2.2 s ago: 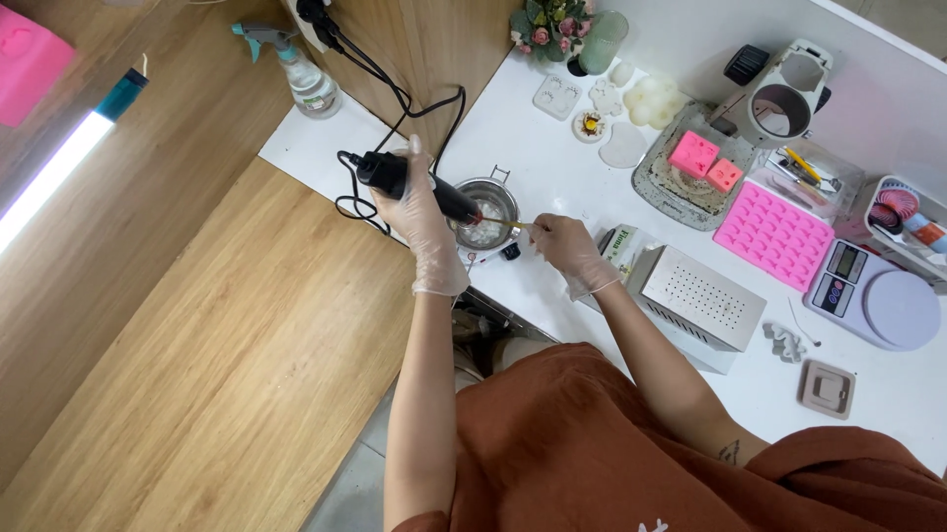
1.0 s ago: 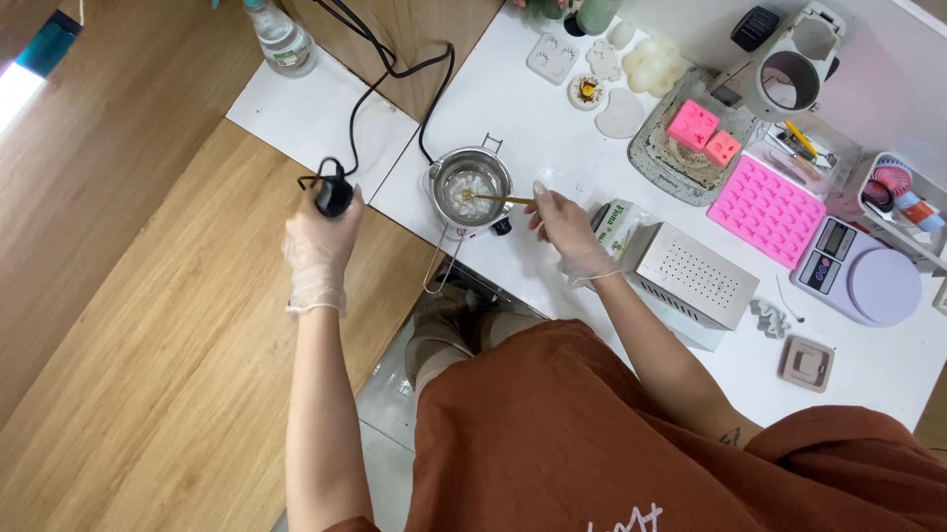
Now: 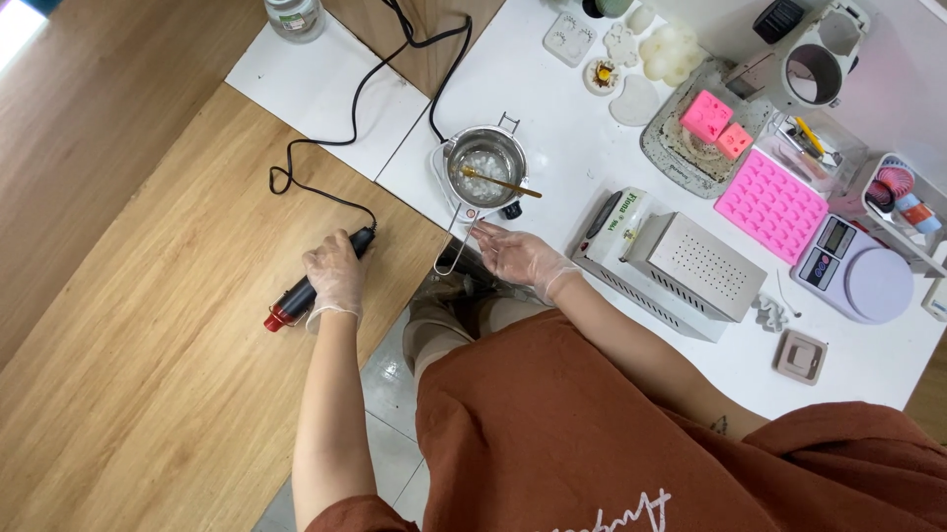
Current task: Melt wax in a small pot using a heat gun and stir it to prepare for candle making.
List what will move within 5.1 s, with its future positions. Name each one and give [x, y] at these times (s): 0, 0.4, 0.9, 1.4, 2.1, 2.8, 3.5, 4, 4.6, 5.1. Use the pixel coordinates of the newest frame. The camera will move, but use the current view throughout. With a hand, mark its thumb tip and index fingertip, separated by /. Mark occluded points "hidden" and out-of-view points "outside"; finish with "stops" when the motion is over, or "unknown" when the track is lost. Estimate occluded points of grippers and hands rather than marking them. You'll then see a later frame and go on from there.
black heat gun with red nozzle: [318, 281] [319, 282] [326, 287] [336, 290] stops
small gold stirring spoon: [500, 183] [500, 183] [500, 183] [500, 183] [500, 183] [512, 172] stops
left hand: [375, 253]/[337, 243] [374, 259]/[339, 242] [380, 275]/[335, 250] [384, 277]/[346, 258] [650, 389]/[652, 332] [722, 379]/[711, 317] [475, 267]/[453, 236] [468, 264]/[452, 232] [470, 262]/[452, 230] [475, 255]/[464, 225]
right hand: [516, 233]/[500, 243] [526, 226]/[501, 238] [536, 218]/[498, 227] [526, 212]/[505, 224] [537, 218]/[551, 204] [528, 172]/[534, 171] [540, 152]/[529, 164] [539, 145]/[529, 159] [532, 139]/[525, 156] [529, 139]/[524, 156]

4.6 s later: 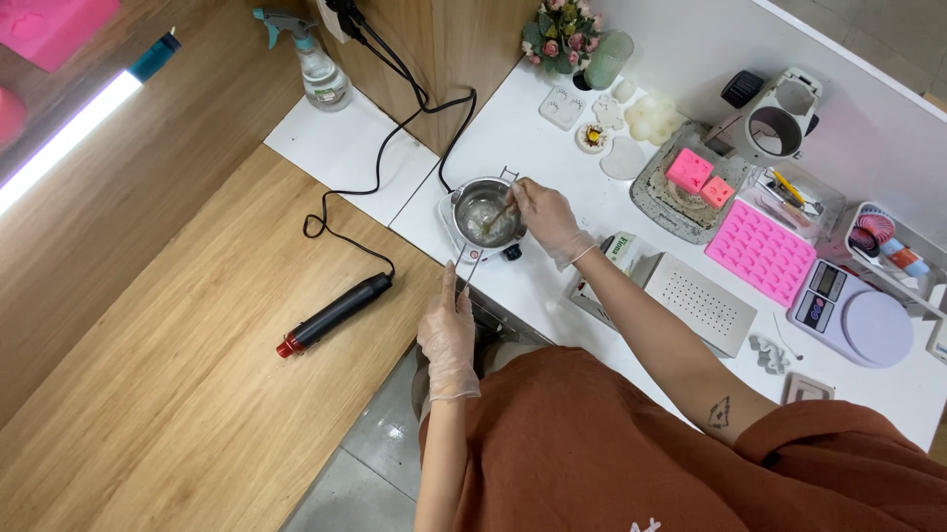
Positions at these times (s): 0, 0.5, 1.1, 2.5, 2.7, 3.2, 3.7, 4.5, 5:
small gold stirring spoon: [503, 213] [508, 213] [507, 201] [512, 192] [510, 193] [508, 199] [509, 194] [502, 208] [503, 210]

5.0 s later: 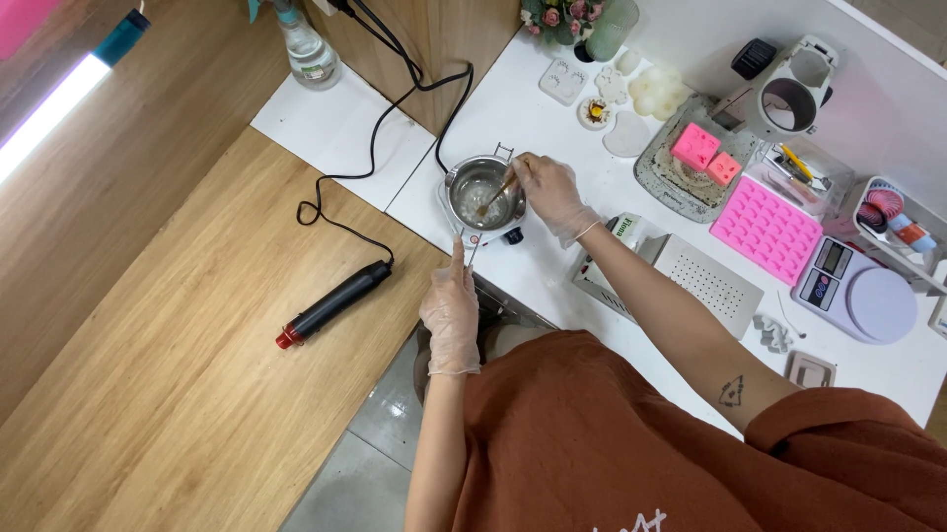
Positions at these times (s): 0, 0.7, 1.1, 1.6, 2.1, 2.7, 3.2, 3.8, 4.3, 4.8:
small gold stirring spoon: [499, 192] [502, 193] [497, 189] [502, 183] [497, 191] [506, 177] [503, 185] [506, 174] stops

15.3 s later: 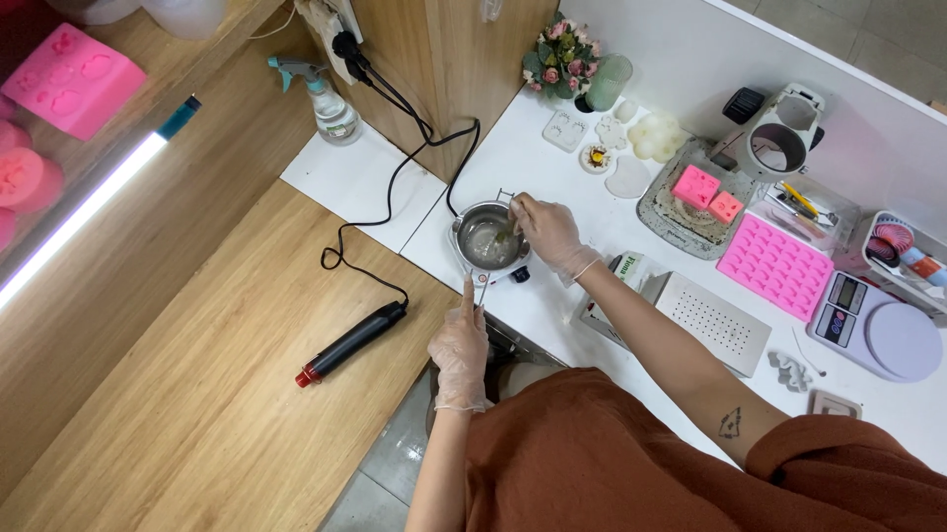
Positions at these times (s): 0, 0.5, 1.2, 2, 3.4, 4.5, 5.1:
small gold stirring spoon: [511, 223] [510, 222] [497, 237] [505, 234] [500, 220] stops

